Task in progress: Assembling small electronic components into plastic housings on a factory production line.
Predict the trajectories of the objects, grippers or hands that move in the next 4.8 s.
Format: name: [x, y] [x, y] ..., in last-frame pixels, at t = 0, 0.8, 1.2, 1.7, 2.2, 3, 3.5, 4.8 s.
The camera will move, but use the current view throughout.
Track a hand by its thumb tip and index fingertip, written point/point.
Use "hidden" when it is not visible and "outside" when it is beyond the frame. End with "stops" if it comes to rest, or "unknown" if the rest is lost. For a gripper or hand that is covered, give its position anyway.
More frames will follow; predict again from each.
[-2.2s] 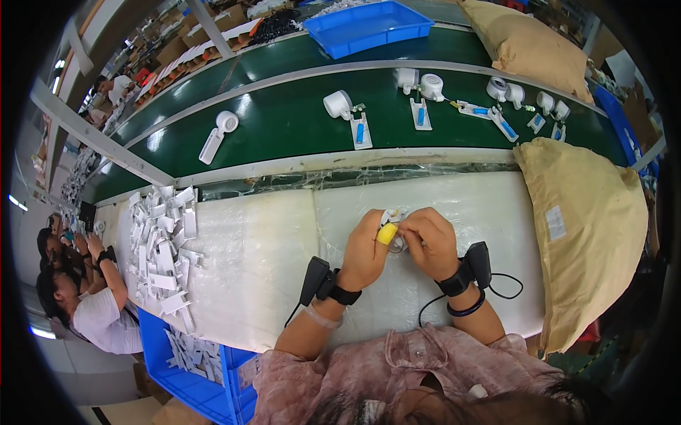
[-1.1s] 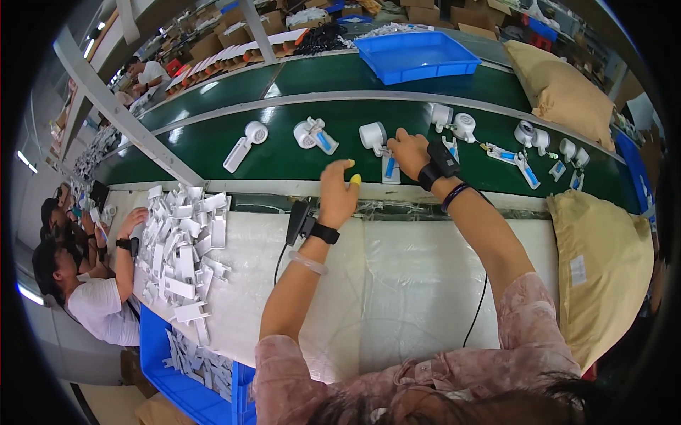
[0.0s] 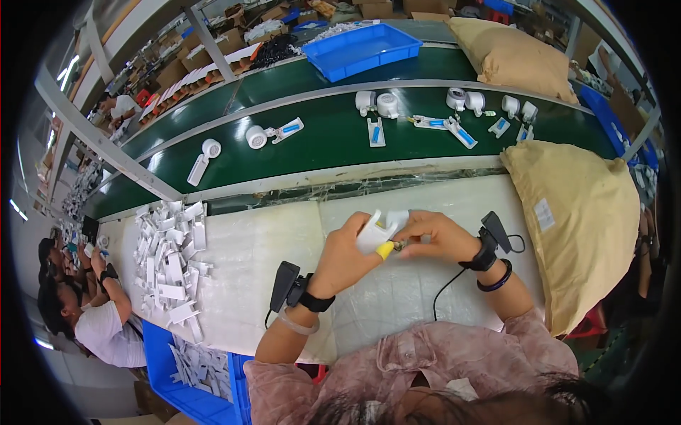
white mini fan with wired battery handle: [383, 231] [367, 239] [372, 234] [373, 236] [376, 238] [377, 238] [377, 238] [224, 140]
white mini fan with wired battery handle: [371, 118] [371, 118] [371, 118] [371, 118] [371, 118] [371, 118] [371, 118] [295, 122]
left hand: [388, 251]/[376, 225] [358, 228]/[369, 222] [372, 248]/[377, 225] [376, 255]/[379, 227] [378, 255]/[385, 234] [384, 249]/[385, 235] [383, 249]/[387, 240] [312, 137]/[295, 135]
right hand: [407, 256]/[395, 242] [395, 234]/[391, 227] [397, 238]/[395, 231] [397, 245]/[395, 240] [397, 248]/[393, 241] [397, 246]/[397, 240] [396, 251]/[396, 244] [543, 167]/[504, 261]

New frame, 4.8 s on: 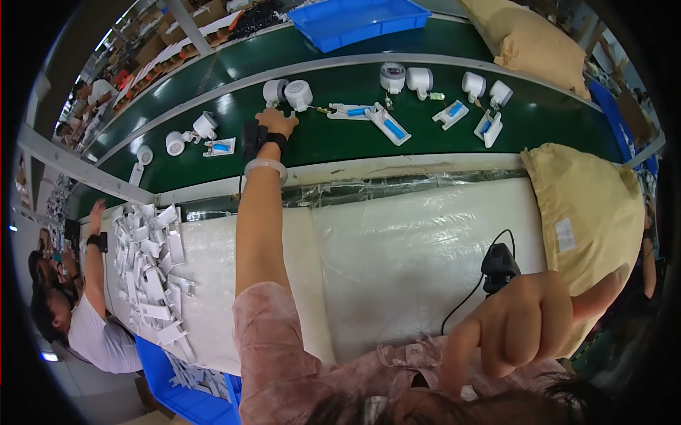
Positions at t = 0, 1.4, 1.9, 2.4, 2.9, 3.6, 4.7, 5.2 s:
white mini fan with wired battery handle: [276, 106] [431, 316] [393, 287] [395, 295] [400, 294] [401, 288] [482, 136] [475, 111]
white mini fan with wired battery handle: [323, 107] [323, 107] [323, 107] [323, 107] [323, 107] [323, 107] [243, 126] [234, 135]
left hand: [297, 121]/[277, 118] [375, 250]/[372, 222] [374, 251]/[373, 235] [382, 264]/[385, 239] [384, 266]/[389, 241] [391, 262]/[390, 244] [252, 139]/[243, 126] [235, 131]/[223, 127]
right hand: [612, 249]/[541, 343] [402, 273]/[393, 275] [407, 242]/[411, 236] [402, 259]/[404, 255] [405, 257]/[404, 254] [403, 256]/[403, 255] [484, 135]/[488, 126] [453, 182]/[453, 173]

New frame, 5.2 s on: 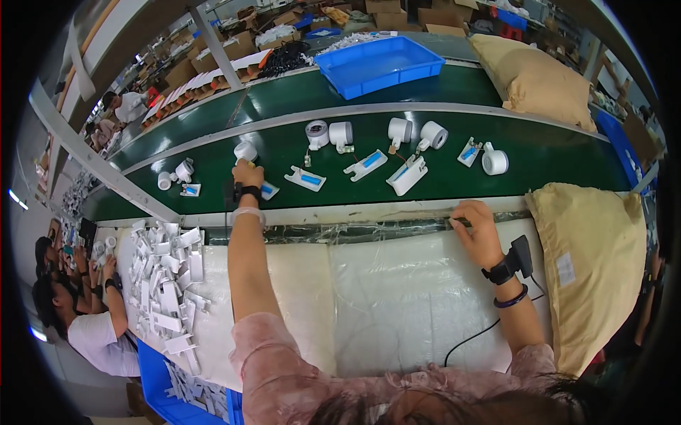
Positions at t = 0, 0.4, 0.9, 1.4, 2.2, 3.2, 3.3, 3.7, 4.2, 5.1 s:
white mini fan with wired battery handle: [255, 172] [261, 181] [310, 177] [354, 240] [353, 314] [376, 343] [378, 340] [385, 342] [382, 350] [380, 353]
white mini fan with wired battery handle: [310, 159] [310, 159] [326, 171] [376, 231] [376, 313] stops
white mini fan with wired battery handle: [352, 150] [352, 150] [345, 152] [389, 203] [397, 248] stops
white mini fan with wired battery handle: [398, 146] [384, 147] [370, 151] [407, 199] [420, 238] stops
white mini fan with wired battery handle: [421, 152] [409, 152] [398, 151] [428, 207] [442, 264] stops
left hand: [256, 168]/[246, 163] [291, 161]/[280, 170] [340, 168]/[344, 167] [388, 244]/[387, 222] [361, 335]/[356, 312] [363, 304]/[374, 288] [367, 305]/[376, 282] [376, 314]/[381, 287] [385, 330]/[389, 300] [388, 332]/[389, 306]
right hand: [457, 225]/[456, 217] [388, 195]/[384, 169] [359, 185]/[356, 170] [395, 258]/[391, 232] [376, 306]/[361, 302] [402, 322]/[390, 311] [408, 319]/[399, 306] [404, 312]/[404, 305] [403, 321]/[402, 320] [401, 321]/[402, 320]

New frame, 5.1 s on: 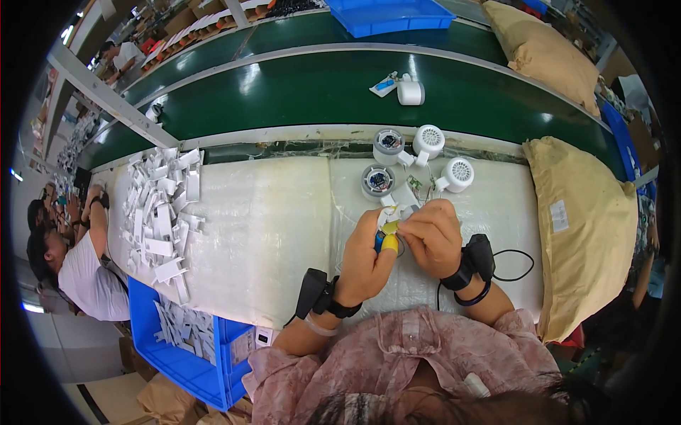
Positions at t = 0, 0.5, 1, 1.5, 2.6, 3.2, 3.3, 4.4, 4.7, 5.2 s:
white mini fan with wired battery handle: [389, 228] [391, 226] [388, 228] [388, 209] [218, 115] stops
white mini fan with wired battery handle: [381, 195] [381, 195] [381, 195] [381, 195] [379, 215] [361, 220] [360, 223] [381, 221] [385, 223] [388, 223]
left hand: [388, 242]/[391, 214] [393, 238]/[396, 210] [390, 232]/[396, 222] [369, 204]/[378, 205] [377, 269]/[368, 236] [359, 252]/[347, 234] [351, 246]/[340, 229] [378, 233]/[380, 205] [381, 237]/[383, 210] [382, 241]/[386, 212]

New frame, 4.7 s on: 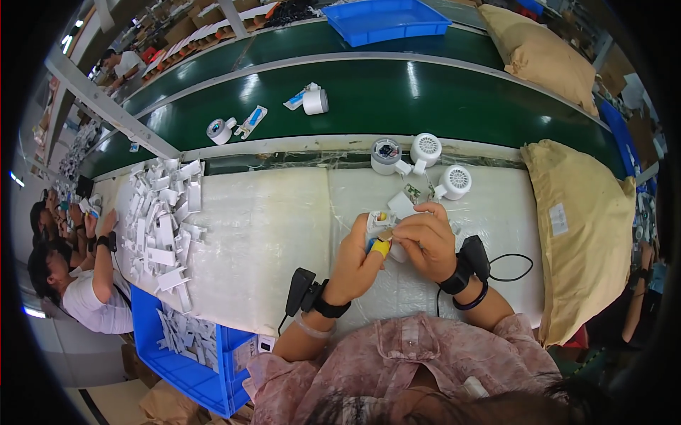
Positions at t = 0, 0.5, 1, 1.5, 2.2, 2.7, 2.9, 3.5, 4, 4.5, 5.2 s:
white mini fan with wired battery handle: [383, 232] [385, 232] [387, 234] [388, 236] [312, 143] [300, 99] stops
white mini fan with wired battery handle: [399, 175] [399, 175] [399, 175] [399, 175] [399, 175] [399, 187] [395, 191] [384, 236] [373, 227] [375, 226] [388, 254]
left hand: [380, 246]/[381, 219] [381, 250]/[384, 220] [385, 240]/[383, 215] [384, 240]/[382, 217] [307, 126]/[313, 122] [399, 242]/[421, 219] [387, 250]/[409, 229] [367, 265]/[362, 241] [369, 235]/[366, 216] [362, 215]/[370, 201] [366, 220]/[394, 239]
right hand: [398, 239]/[398, 234] [398, 238]/[399, 233] [397, 238]/[398, 233] [398, 241]/[399, 235] [433, 197]/[433, 193] [435, 192]/[435, 188] [427, 201]/[425, 193] [393, 240]/[390, 237] [395, 240]/[391, 227] [393, 255]/[387, 253] [397, 248]/[397, 241]

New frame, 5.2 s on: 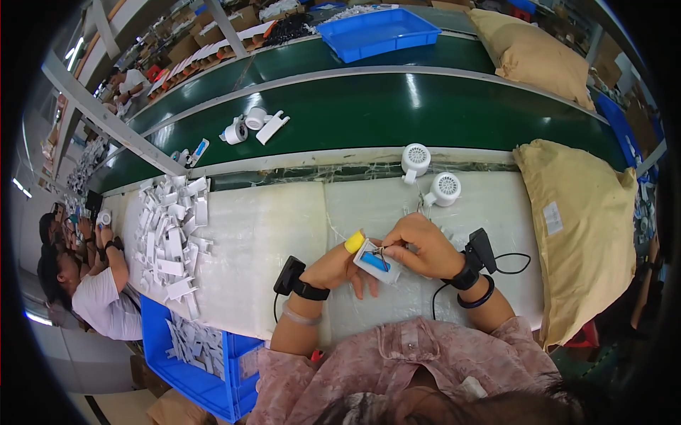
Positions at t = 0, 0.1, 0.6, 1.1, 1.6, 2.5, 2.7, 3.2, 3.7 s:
white mini fan with wired battery handle: [380, 260] [380, 263] [369, 222] [368, 240] [375, 238] stops
left hand: [358, 229]/[388, 247] [360, 234]/[392, 257] [335, 224]/[350, 207] [363, 231]/[374, 226] [368, 251]/[374, 225] [372, 253]/[381, 230] [370, 250]/[380, 230] [376, 245]/[381, 232] [375, 246]/[380, 229]
right hand: [388, 254]/[388, 248] [387, 258]/[387, 251] [405, 227]/[408, 221] [394, 235]/[395, 227] [391, 244]/[390, 239] stops

